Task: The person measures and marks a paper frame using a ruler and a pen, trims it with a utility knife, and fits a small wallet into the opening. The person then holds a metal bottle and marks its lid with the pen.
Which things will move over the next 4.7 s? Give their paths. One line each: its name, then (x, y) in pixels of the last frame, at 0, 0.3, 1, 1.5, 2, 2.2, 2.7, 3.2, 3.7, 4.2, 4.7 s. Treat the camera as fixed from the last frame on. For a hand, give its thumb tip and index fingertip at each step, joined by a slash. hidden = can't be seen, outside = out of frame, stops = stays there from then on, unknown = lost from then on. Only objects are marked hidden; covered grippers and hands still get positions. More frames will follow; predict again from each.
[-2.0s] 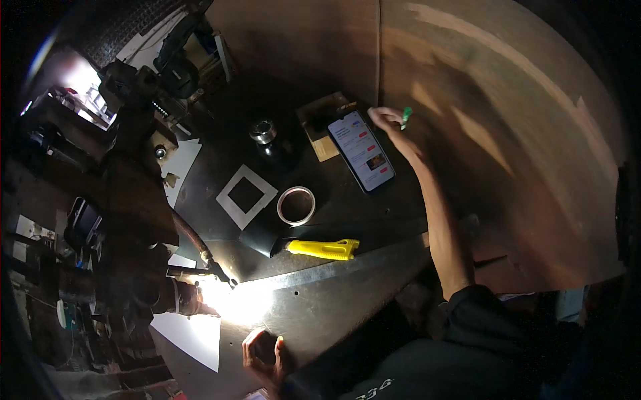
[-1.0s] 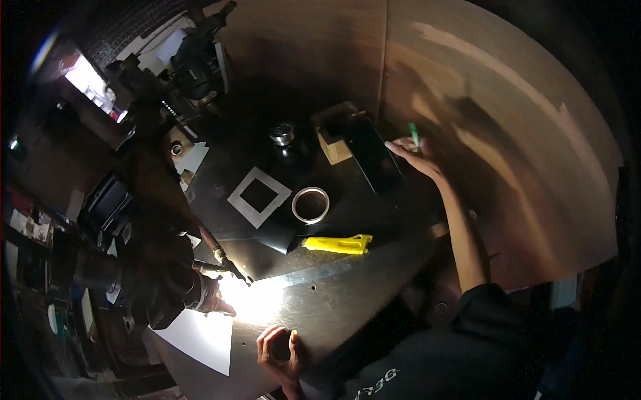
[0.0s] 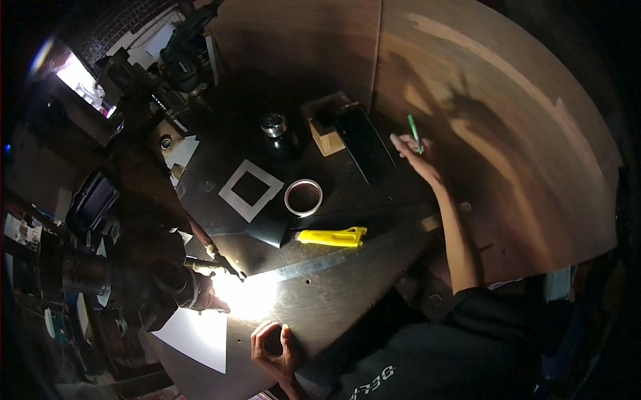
black smartphone: (366, 145) (360, 145) (146, 120) hidden hidden hidden hidden hidden hidden hidden hidden
green pen: (416, 134) (379, 153) hidden hidden (377, 210) (347, 225) (351, 221) (368, 161) (364, 174) stops
yellow utility knife: (330, 237) (330, 237) (330, 237) (330, 237) (330, 237) (328, 238) (345, 220) (367, 195) stops
large white paper sheet: (198, 333) (198, 333) (198, 333) (198, 333) (168, 317) (174, 315) (206, 329) (240, 338) (232, 336) stops
left hand: (285, 328)/(275, 326) (283, 329)/(274, 327) (289, 324)/(278, 322) (296, 323)/(286, 321) (223, 349)/(210, 345) (228, 350)/(211, 343) (281, 353)/(254, 349) (326, 361)/(298, 353) (329, 366)/(312, 363) (329, 363)/(310, 363) (328, 366)/(309, 369)
right hand: (385, 148)/(394, 142) (356, 180)/(380, 152) (153, 131)/(158, 74) (174, 101)/(193, 87) (375, 230)/(379, 207) (349, 237)/(355, 219) (354, 222)/(356, 208) (366, 166)/(369, 156) (337, 94)/(347, 94) (331, 123)/(340, 86) (290, 144)/(284, 104)

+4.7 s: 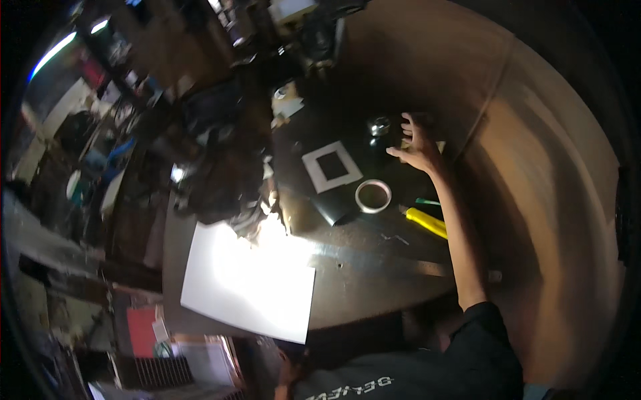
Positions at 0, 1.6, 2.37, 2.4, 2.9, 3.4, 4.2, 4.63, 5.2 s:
green pen: (431, 202) (431, 202) (431, 202) (431, 202) (431, 202) (431, 202) (469, 186) (371, 252) (308, 265)
black metal bottle with steel lid: (378, 137) (276, 316) (283, 322) (283, 321) (289, 322) (258, 310) (267, 320) (275, 319) (285, 320)
left hand: (306, 352)/(288, 344) (279, 323)/(242, 316) (279, 332)/(257, 333) (278, 332)/(258, 334) (292, 328)/(280, 334) (282, 334)/(275, 332) (281, 324)/(276, 334) stops
right hand: (391, 150)/(402, 115) (288, 336)/(282, 296) (295, 341)/(288, 304) (294, 341)/(288, 304) (297, 342)/(291, 305) (325, 305)/(333, 277) (472, 192)/(473, 189) (362, 273)/(361, 262) (303, 275)/(310, 279)

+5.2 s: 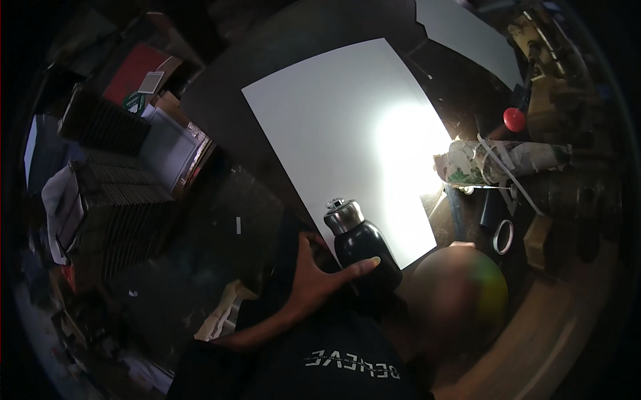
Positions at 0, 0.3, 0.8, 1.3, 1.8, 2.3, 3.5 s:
green pen: (463, 248) (443, 219) (387, 190) (402, 161) (343, 157) (364, 171) (379, 177)
black metal bottle with steel lid: (363, 250) (361, 252) (363, 256) (362, 255) (361, 258) (363, 255) (356, 262)
left hand: (372, 264)/(330, 241) (375, 266)/(330, 241) (375, 270)/(331, 238) (377, 273)/(332, 230) (373, 274)/(330, 235) (376, 271)/(333, 234) (366, 280)/(327, 234)
right hand: (457, 258)/(445, 257) (427, 218)/(426, 210) (365, 197)/(362, 184) (377, 176)/(367, 166) (335, 163)/(335, 183) (350, 175)/(344, 177) (356, 191)/(356, 175)

